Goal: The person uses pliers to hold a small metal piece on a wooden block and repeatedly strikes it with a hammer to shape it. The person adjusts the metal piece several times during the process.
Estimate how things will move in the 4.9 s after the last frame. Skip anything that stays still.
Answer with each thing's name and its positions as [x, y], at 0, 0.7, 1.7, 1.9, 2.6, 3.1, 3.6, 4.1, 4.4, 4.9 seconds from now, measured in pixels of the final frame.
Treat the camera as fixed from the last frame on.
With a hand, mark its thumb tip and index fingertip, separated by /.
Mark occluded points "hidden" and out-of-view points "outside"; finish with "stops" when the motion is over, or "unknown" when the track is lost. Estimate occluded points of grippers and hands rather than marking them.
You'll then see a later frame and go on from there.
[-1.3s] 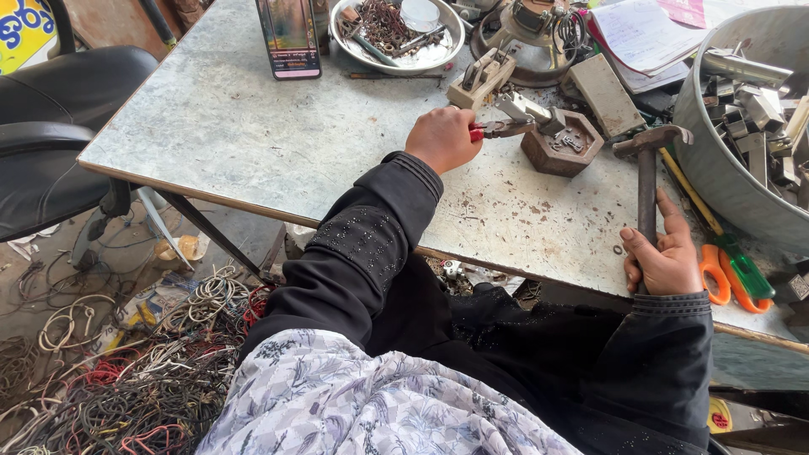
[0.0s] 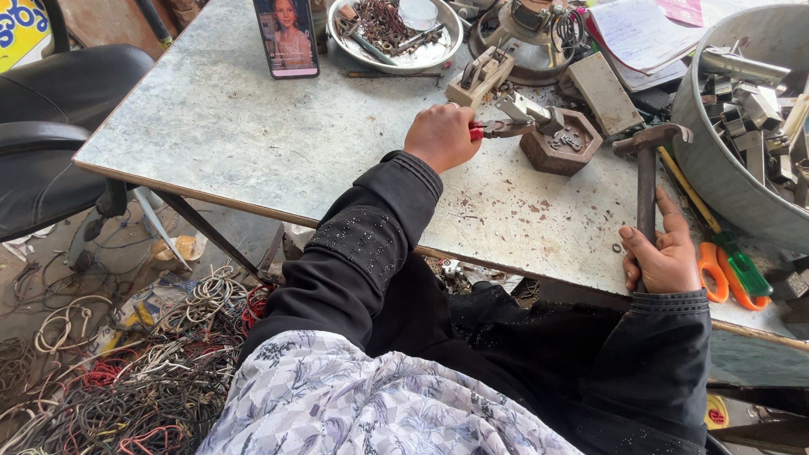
claw hammer: [647, 190] [658, 155] [636, 115] [597, 151] [607, 150] [639, 179] [655, 196] stops
silver metal bracket: [527, 110] [529, 127] [530, 131] [535, 128] [530, 127] [533, 107] [535, 98] [534, 96] [539, 103] [532, 89]
small dark metal block: [552, 123] [550, 128] [557, 131] [559, 129] [554, 125] [566, 119] [578, 114] [581, 105] [583, 120] [602, 115]
left hand: [476, 134]/[467, 125] [470, 121]/[466, 122] [473, 121]/[469, 121] [471, 119]/[469, 122] [471, 120]/[466, 121] [480, 127]/[470, 118] [482, 127]/[474, 122] [489, 133]/[479, 125] [493, 143]/[484, 134] [491, 135]/[479, 128]
right hand: [622, 230]/[656, 189] [635, 226]/[686, 173] [623, 187]/[652, 141] [609, 190]/[619, 143] [605, 200]/[623, 151] [636, 223]/[650, 182] [627, 189]/[665, 120] [560, 120]/[570, 81] [567, 132]/[568, 107] [579, 127]/[590, 100]

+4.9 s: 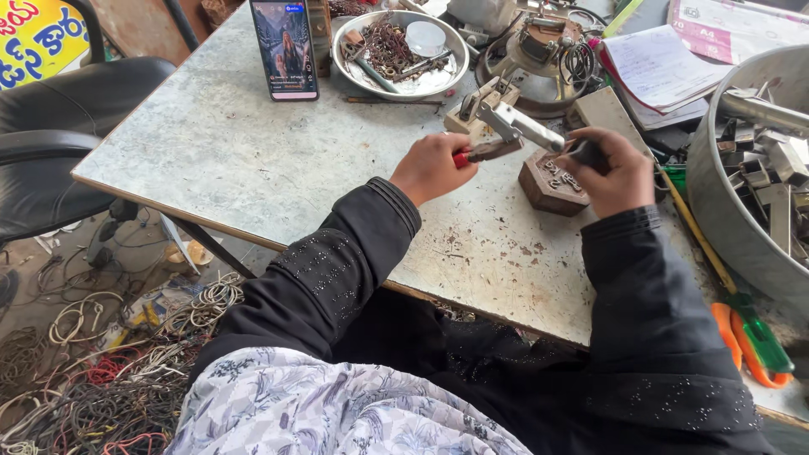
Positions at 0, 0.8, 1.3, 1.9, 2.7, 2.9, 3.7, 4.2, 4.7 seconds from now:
red-handled pliers: [475, 154] [471, 148] [479, 154] [475, 141] [472, 151] [464, 147] [490, 174] [498, 162] [499, 160]
silver metal bracket: [516, 123] [514, 118] [523, 125] [515, 108] [512, 132] [508, 123] [530, 167] [660, 140] hidden
small dark metal block: [585, 153] [631, 161] outside hidden hidden hidden hidden hidden hidden
left hand: [475, 165]/[464, 157] [469, 158]/[460, 150] [475, 157]/[467, 154] [471, 147]/[465, 139] [461, 152]/[454, 148] [451, 143]/[444, 143] [473, 166]/[470, 160] [482, 169]/[490, 148] [485, 169]/[490, 148]
right hand: [562, 163]/[574, 137] [594, 145]/[626, 157] outside outside unknown

